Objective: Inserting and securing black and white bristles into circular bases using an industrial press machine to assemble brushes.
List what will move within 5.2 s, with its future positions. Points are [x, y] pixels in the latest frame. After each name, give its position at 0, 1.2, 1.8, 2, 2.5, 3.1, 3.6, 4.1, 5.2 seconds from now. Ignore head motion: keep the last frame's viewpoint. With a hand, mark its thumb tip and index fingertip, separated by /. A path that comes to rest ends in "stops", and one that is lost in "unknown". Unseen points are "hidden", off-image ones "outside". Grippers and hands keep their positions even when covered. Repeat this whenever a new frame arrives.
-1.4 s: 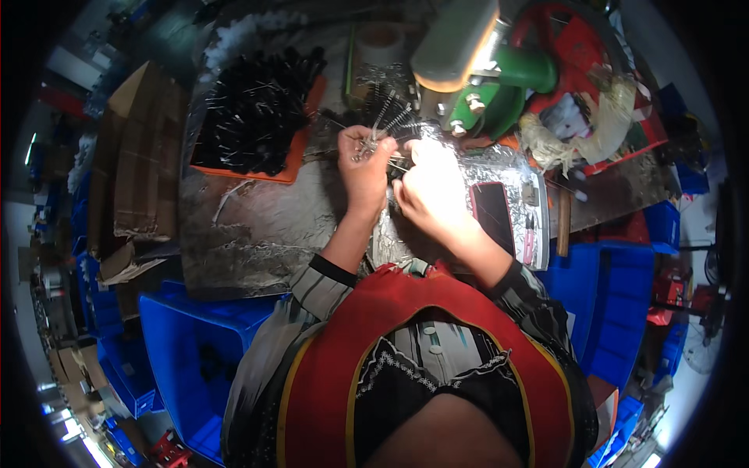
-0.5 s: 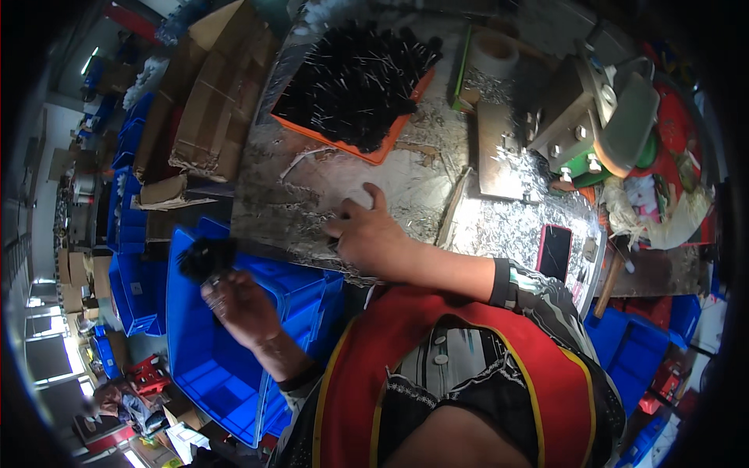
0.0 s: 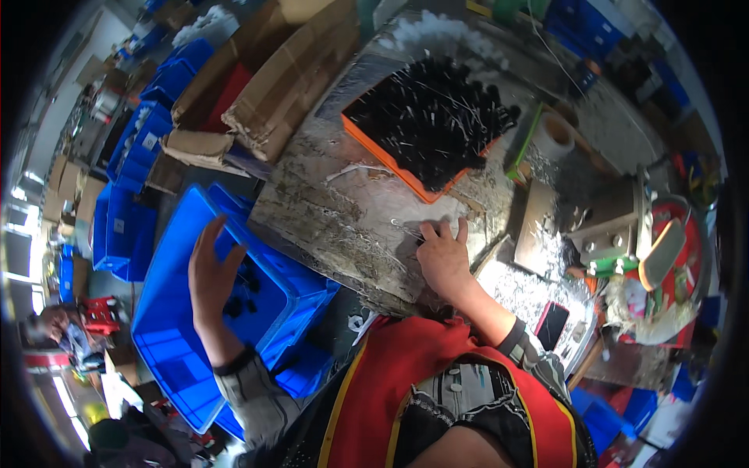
bunch of black wire-stem brushes: hidden hidden hidden hidden [463, 92] [470, 91] [476, 104] [477, 105] [482, 98]
single black wire-stem brush: [420, 239] [424, 238] [421, 235] [421, 234] [422, 231] [454, 199] [479, 172] [492, 171] [480, 174]
left hand: [237, 247]/[222, 217] [365, 135]/[377, 121] [369, 122]/[377, 117] [364, 88]/[369, 84] [440, 118]/[470, 105] [453, 106]/[475, 103] [465, 136]/[498, 137] [473, 128]/[486, 123] [498, 104]/[508, 115]
right hand: [428, 254]/[428, 252] [426, 249]/[427, 245] [423, 249]/[423, 249] [417, 250]/[419, 248] [419, 238]/[422, 238] [491, 153]/[493, 162] [481, 156]/[474, 157] [497, 155]/[489, 158] [483, 170]/[477, 178]

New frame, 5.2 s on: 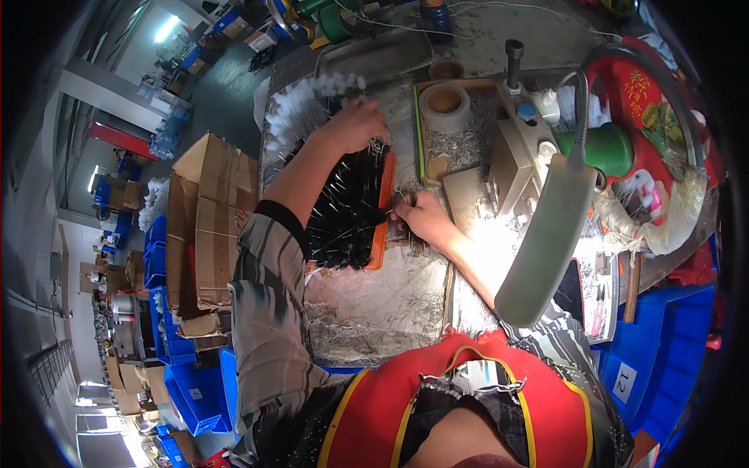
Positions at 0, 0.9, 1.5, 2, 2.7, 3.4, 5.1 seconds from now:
bunch of black wire-stem brushes: [353, 143] [343, 148] [338, 153] [327, 155] [342, 233] [396, 292] hidden
single black wire-stem brush: [398, 211] [392, 217] [392, 219] [391, 218] [437, 220] hidden hidden
left hand: [368, 136]/[384, 136] [340, 150]/[359, 139] [338, 156]/[353, 148] [335, 136]/[336, 125] [332, 202]/[337, 193] [383, 269]/[388, 264] [437, 278]/[432, 257]
right hand: [397, 206]/[398, 215] [394, 214]/[396, 224] [395, 214]/[397, 225] [393, 215]/[395, 223] [419, 217]/[417, 202] [409, 247]/[416, 251] [362, 276]/[387, 266]

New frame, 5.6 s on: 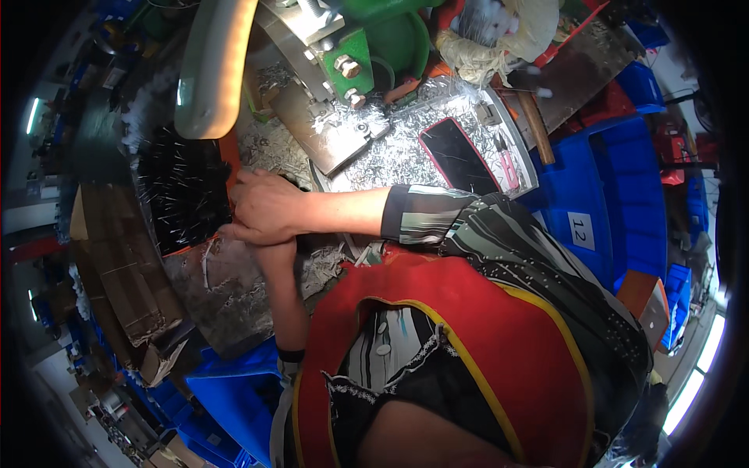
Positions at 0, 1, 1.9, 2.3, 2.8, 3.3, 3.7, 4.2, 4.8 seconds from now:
bunch of black wire-stem brushes: hidden [310, 164] [307, 174] [309, 162] [309, 161] [306, 158] [303, 157] [308, 149] [309, 147]
cloth-wrapped red press handwheel: [503, 23] [503, 23] outside outside outside outside outside outside outside
left hand: [287, 205]/[274, 191] [294, 152]/[293, 141] [285, 154]/[291, 144] [289, 140]/[292, 131] [289, 140]/[292, 131] [290, 138]/[293, 130] [285, 140]/[289, 131] [290, 128]/[289, 120] [289, 127]/[285, 121]
right hand: [230, 236]/[253, 217] [319, 193]/[316, 154] [500, 17]/[509, 29] [502, 11]/[516, 30] [504, 20]/[504, 32] outside/[511, 8] [502, 25]/[502, 30] outside/[512, 8] [498, 26]/[498, 32]

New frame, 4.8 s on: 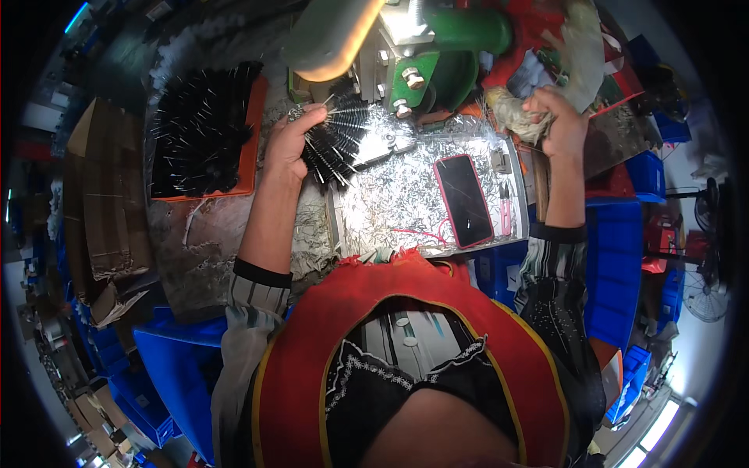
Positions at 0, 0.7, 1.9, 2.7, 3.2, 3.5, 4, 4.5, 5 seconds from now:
bunch of black wire-stem brushes: [334, 138] [340, 140] [345, 135] [342, 141] [346, 136] [350, 133] [345, 130] [342, 124] [339, 124]
left hand: [322, 113]/[320, 106] [330, 116]/[331, 109] [335, 103]/[328, 104] [337, 109]/[334, 107] [332, 110]/[331, 107] [333, 111]/[331, 106] [328, 106]/[319, 101] [328, 95]/[319, 91] [326, 103]/[313, 95]
right hand: [541, 88]/[539, 93] [537, 92]/[536, 104] [535, 94]/[532, 97] [539, 90]/[536, 97] [548, 77]/[548, 88] [553, 64]/[556, 80] [546, 76]/[547, 89] [552, 73]/[556, 86] [557, 63]/[557, 77]

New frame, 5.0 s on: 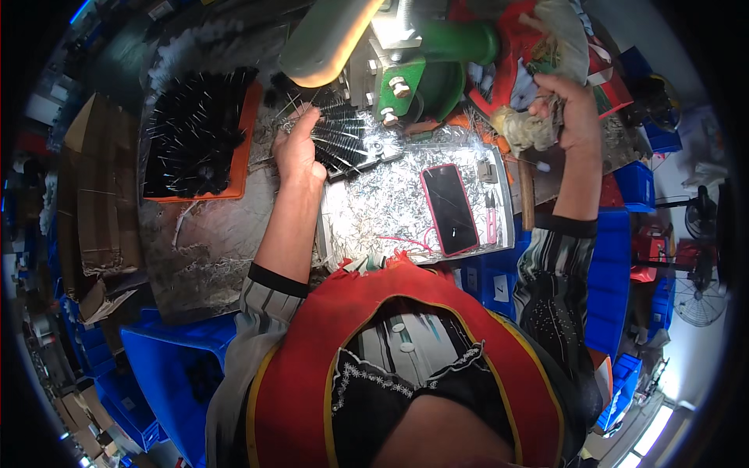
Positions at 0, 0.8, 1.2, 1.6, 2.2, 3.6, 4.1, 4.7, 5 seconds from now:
left hand: [319, 110]/[308, 101] [314, 124]/[304, 112] [313, 123]/[301, 113] [326, 118]/[313, 105] [327, 117]/[313, 106] [315, 106]/[299, 99] [326, 108]/[309, 98] [327, 122]/[314, 109] [329, 122]/[318, 108]
right hand: [545, 74]/[545, 88] [539, 84]/[537, 96] [552, 53]/[560, 75] [519, 105]/[518, 117] [547, 69]/[549, 86] [548, 77]/[549, 94] [522, 104]/[524, 106] [543, 78]/[546, 93] [525, 101]/[521, 109]

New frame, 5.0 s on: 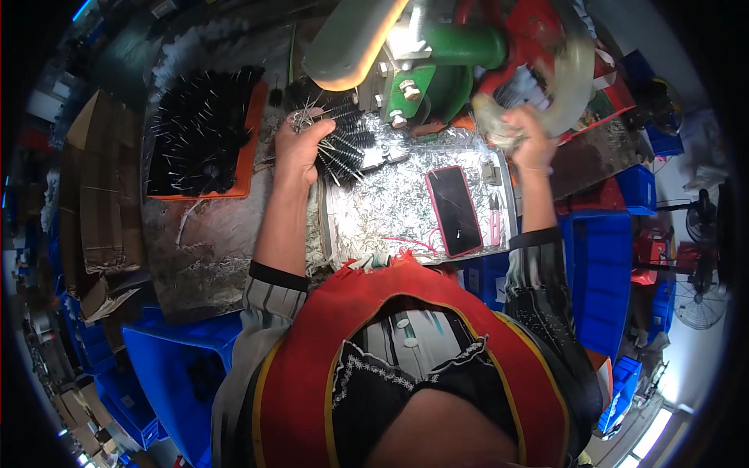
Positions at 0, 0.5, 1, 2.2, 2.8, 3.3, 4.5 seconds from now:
bunch of black wire-stem brushes: [335, 137] [336, 134] [336, 127] [325, 122] [321, 124] [315, 121] [338, 128]
left hand: [330, 125]/[319, 111] [331, 120]/[319, 104] [331, 113]/[319, 101] [322, 107]/[308, 96] [317, 108]/[304, 98] [306, 108]/[291, 102] [336, 111]/[321, 104]
right hand: [523, 102]/[520, 110] [541, 79]/[542, 95] [519, 108]/[517, 110] [542, 73]/[543, 87] [540, 79]/[540, 90] [546, 68]/[552, 83] [538, 88]/[538, 103]

